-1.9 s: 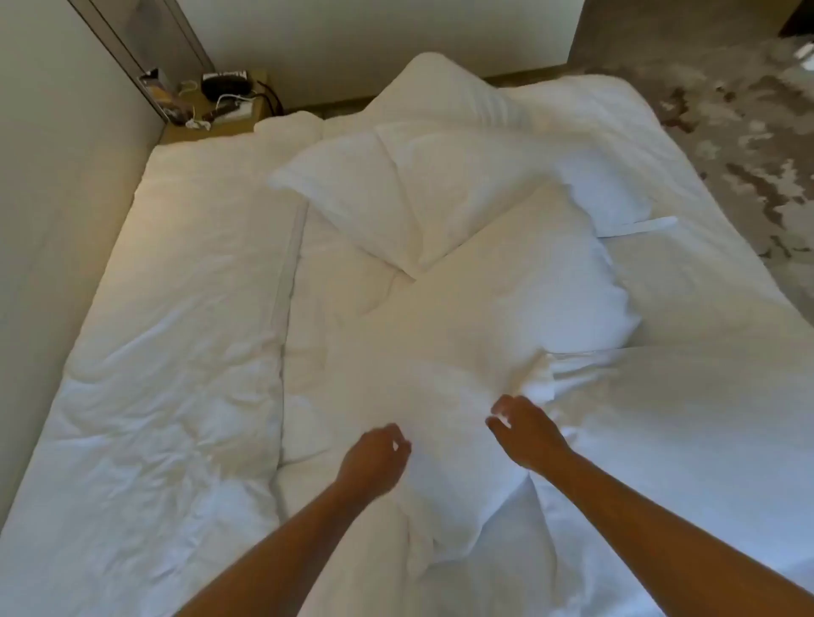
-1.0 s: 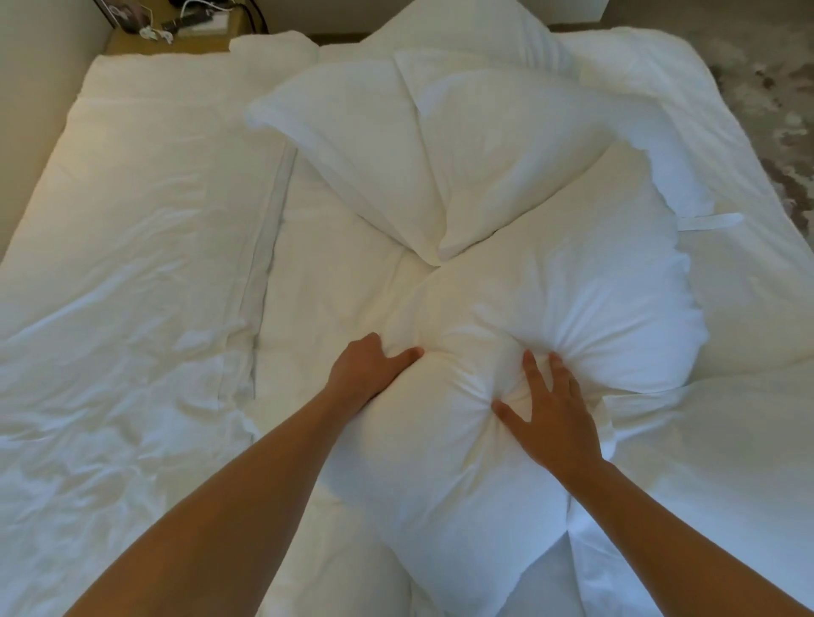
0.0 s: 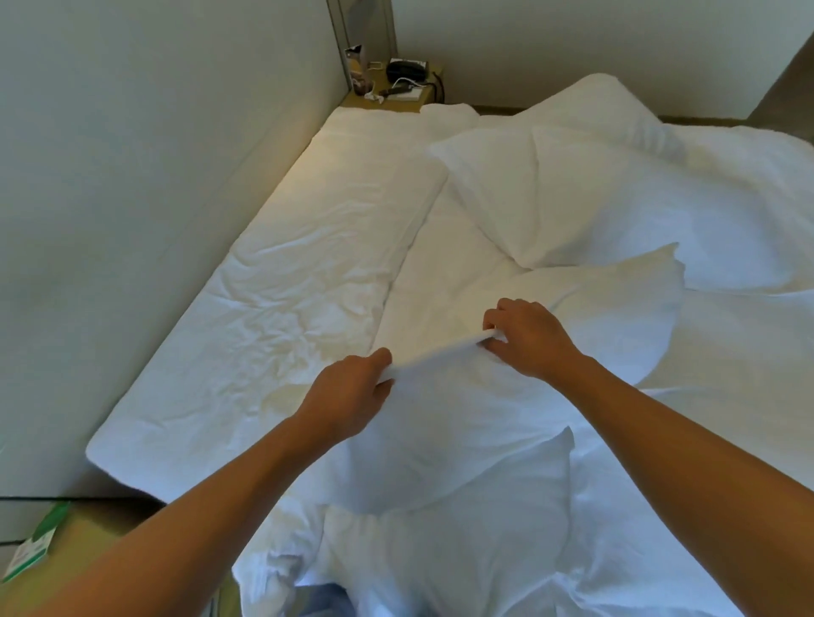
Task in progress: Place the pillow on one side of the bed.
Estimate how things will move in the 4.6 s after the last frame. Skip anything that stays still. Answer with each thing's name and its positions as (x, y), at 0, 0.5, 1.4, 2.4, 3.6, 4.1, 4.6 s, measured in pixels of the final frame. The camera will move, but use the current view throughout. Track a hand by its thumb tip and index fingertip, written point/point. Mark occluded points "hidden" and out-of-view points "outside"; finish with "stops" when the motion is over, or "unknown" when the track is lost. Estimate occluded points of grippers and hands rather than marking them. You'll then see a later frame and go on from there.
white pillow: (483, 388) (477, 382) (459, 389) (208, 436) (256, 413) (280, 388) (268, 386)
left hand: (389, 374)/(378, 375) (392, 353)/(384, 357) (362, 299)/(361, 327) (118, 360)/(139, 352) (186, 344)/(178, 350) (200, 330)/(196, 347) (199, 334)/(204, 337)
right hand: (480, 338)/(490, 331) (509, 302)/(523, 312) (548, 267)/(539, 284) (271, 372)/(272, 392) (346, 346)/(348, 348) (364, 321)/(379, 338) (360, 323)/(360, 340)

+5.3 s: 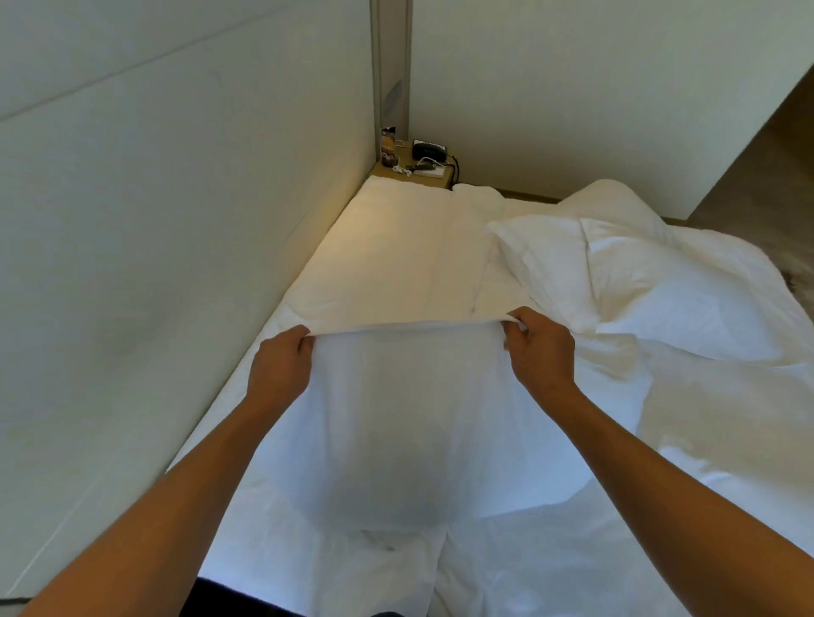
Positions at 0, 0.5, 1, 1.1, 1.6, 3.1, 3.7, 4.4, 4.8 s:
white pillow: (432, 424) (294, 380) (253, 414) (250, 406) (257, 361) (187, 329) (189, 329) (254, 343) (254, 343)
left hand: (301, 335)/(307, 350) (129, 361)/(149, 377) (129, 419)/(147, 426) (131, 406)/(149, 415) (155, 364)/(164, 375) (83, 332)/(89, 345) (148, 393)/(100, 372) (255, 412)/(242, 393) (528, 580)/(523, 568)
right hand: (511, 318)/(504, 330) (374, 267)/(370, 280) (313, 298)/(316, 299) (315, 291)/(317, 293) (306, 246)/(310, 249) (212, 251)/(211, 236) (213, 372)/(214, 342) (349, 417)/(361, 394) outside

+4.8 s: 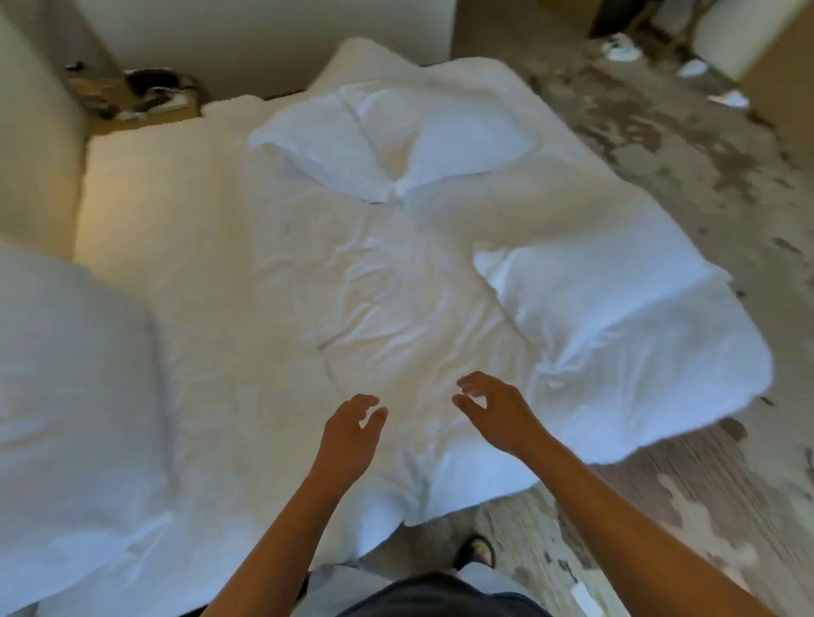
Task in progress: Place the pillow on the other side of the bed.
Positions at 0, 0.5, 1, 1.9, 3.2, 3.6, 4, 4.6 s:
white pillow: (598, 274) (598, 274) (598, 274) (598, 274) (600, 267) (632, 283) (647, 287) (679, 299)
left hand: (382, 411)/(380, 406) (637, 410)/(644, 414) (615, 326)/(622, 333) (670, 232)/(670, 239) (610, 241)/(578, 245) (673, 275)/(635, 263) (700, 289)/(662, 283) (704, 302)/(693, 307)
right hand: (453, 398)/(457, 390) (712, 478)/(701, 478) (693, 330)/(686, 332) (677, 239)/(673, 244) (649, 248)/(642, 240) (690, 230)/(678, 211) (707, 262)/(691, 237) (766, 265)/(783, 262)

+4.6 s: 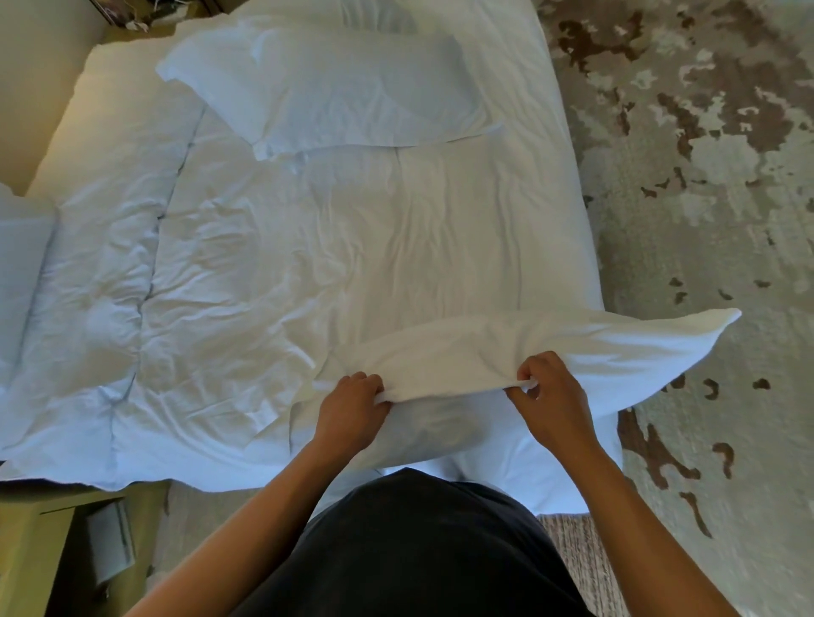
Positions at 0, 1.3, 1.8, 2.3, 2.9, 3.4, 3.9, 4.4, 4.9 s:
white pillow: (496, 375) (465, 379) (373, 366) (171, 403) (163, 427) (151, 380) (148, 364) (46, 301) outside
left hand: (389, 397)/(381, 397) (347, 378)/(349, 403) (156, 365)/(173, 387) outside outside outside outside outside outside
right hand: (505, 382)/(524, 387) (495, 341)/(502, 362) (347, 303)/(348, 327) (61, 381)/(70, 395) (66, 399)/(78, 413) (85, 312)/(89, 317) (78, 280)/(90, 289) outside outside

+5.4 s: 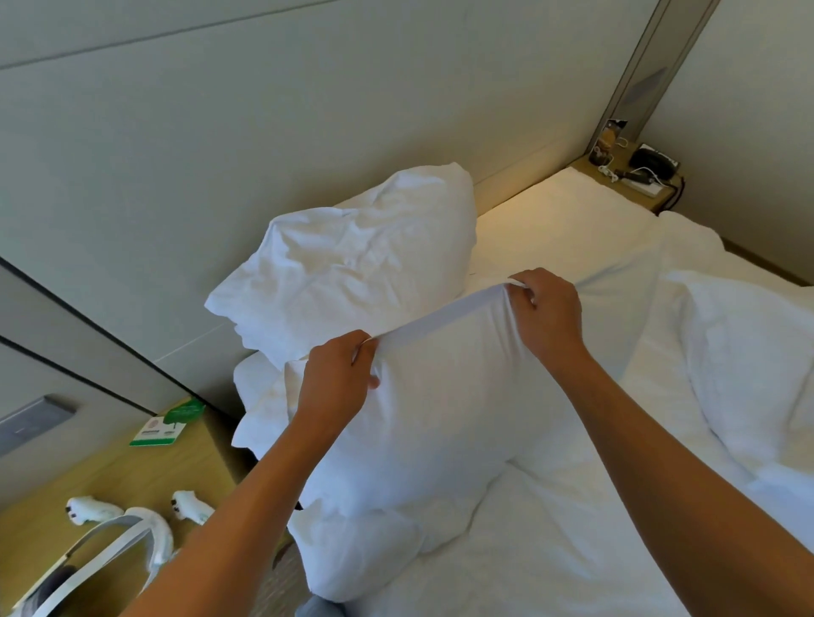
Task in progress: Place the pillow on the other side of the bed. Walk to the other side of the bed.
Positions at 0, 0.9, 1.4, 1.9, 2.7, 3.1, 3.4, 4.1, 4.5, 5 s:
white pillow: (452, 388) (453, 358) (418, 340) (413, 333) (415, 332) (412, 341) (412, 341) hidden hidden hidden
left hand: (364, 341)/(369, 365) (383, 337)/(387, 353) (350, 300)/(355, 314) (366, 318)/(353, 303) (339, 381)/(341, 356) (346, 392)/(351, 372) (391, 484)/(398, 480) outside outside unknown
right hand: (519, 282)/(513, 281) (486, 278)/(485, 284) (437, 251)/(437, 260) (417, 324)/(431, 292) (385, 376)/(406, 355) (400, 427)/(417, 423) (441, 602)/(454, 599) outside unknown

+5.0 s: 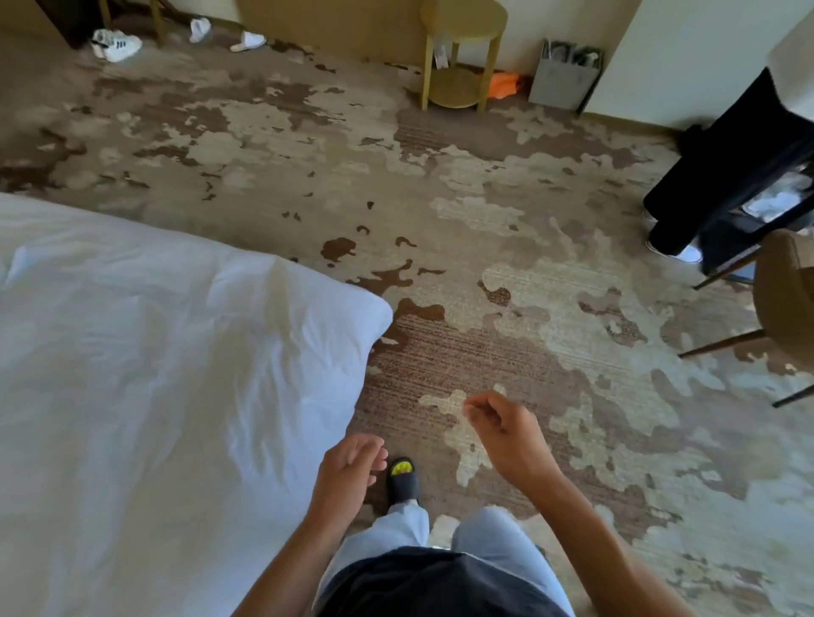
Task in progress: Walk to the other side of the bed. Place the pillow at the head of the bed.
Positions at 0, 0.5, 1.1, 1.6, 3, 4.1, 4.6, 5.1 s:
left hand: (376, 444)/(385, 451) (446, 196)/(453, 204) (304, 119)/(310, 120) outside outside outside outside outside
right hand: (470, 410)/(465, 415) (508, 228)/(504, 226) (325, 72)/(323, 78) (256, 13)/(254, 11) outside outside outside outside

